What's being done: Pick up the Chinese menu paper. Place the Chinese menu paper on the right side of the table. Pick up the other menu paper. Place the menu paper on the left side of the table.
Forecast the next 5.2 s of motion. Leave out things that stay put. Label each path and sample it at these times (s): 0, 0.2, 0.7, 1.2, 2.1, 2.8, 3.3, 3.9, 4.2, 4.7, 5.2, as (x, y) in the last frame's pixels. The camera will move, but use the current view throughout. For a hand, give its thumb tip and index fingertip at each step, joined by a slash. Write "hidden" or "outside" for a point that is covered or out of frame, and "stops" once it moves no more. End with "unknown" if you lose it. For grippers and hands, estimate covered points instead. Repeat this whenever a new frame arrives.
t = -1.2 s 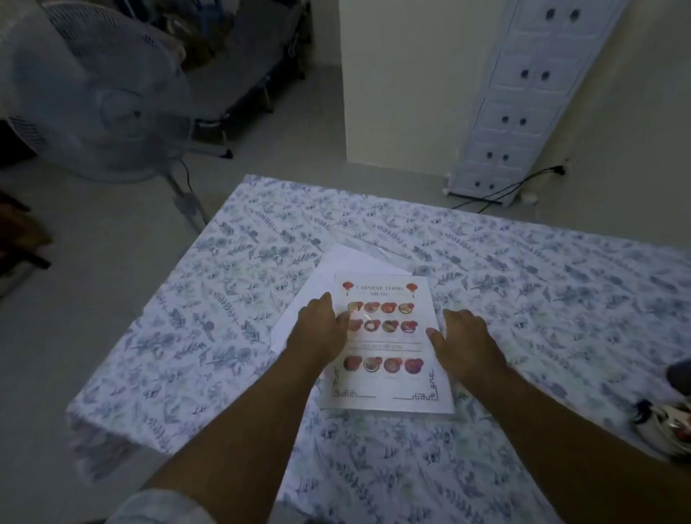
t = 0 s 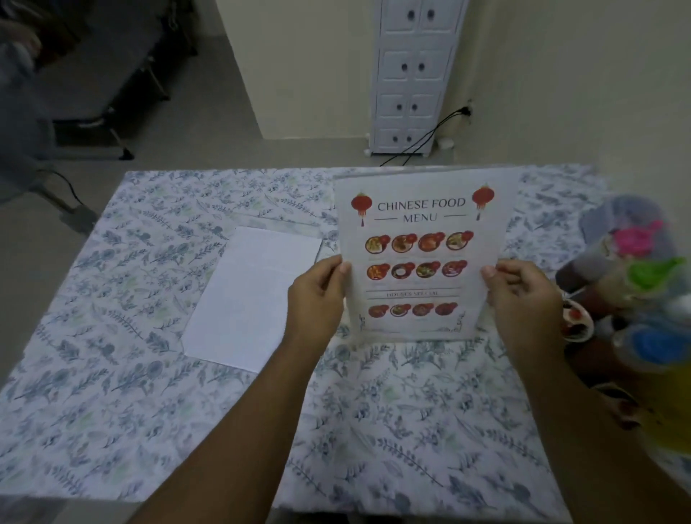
Chinese food menu in clear stand: (418, 259) (419, 274) (415, 271) (425, 275) stops
Thai food menu in clear stand: (253, 294) (253, 294) (253, 294) (253, 294) (240, 297) (225, 292) (167, 252) (179, 267) (178, 269) (169, 274) (169, 274)
left hand: (342, 267)/(351, 259) (346, 279)/(359, 269) (341, 279)/(353, 274) (240, 332)/(228, 307) (187, 312)/(189, 318) (148, 314)/(158, 298) (84, 244)/(86, 236) (113, 276)/(125, 268) (109, 276)/(125, 270) (155, 345)/(145, 314) (330, 341)/(309, 295)
right hand: (487, 269)/(492, 267) (485, 284)/(490, 286) (470, 303)/(482, 288) (289, 367)/(304, 323) (265, 325)/(274, 323) (290, 291)/(280, 279) (238, 240)/(233, 236) (237, 274)/(234, 275) (239, 276)/(233, 277) (268, 350)/(295, 302) (407, 358)/(445, 312)

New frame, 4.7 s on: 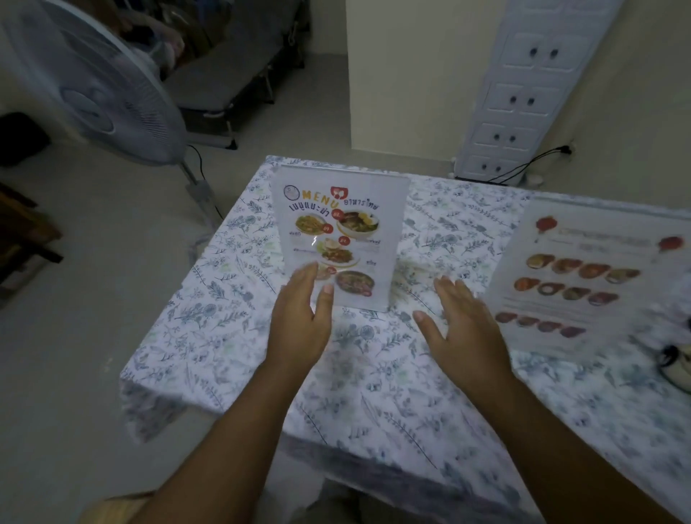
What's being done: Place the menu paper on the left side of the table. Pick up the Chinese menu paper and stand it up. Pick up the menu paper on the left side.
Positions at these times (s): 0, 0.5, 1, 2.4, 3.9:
Chinese food menu in clear stand: (569, 281) (569, 281) (557, 275) outside hidden
Thai food menu in clear stand: (339, 240) (339, 240) (339, 240) hidden (315, 210)
left hand: (333, 289)/(320, 264) (483, 318)/(459, 277) (505, 251)/(519, 258) (666, 152)/(640, 148) (266, 205)/(277, 208)
right hand: (422, 315)/(442, 281) (556, 349)/(589, 318) (643, 278)/(635, 282) outside (362, 222)/(360, 225)

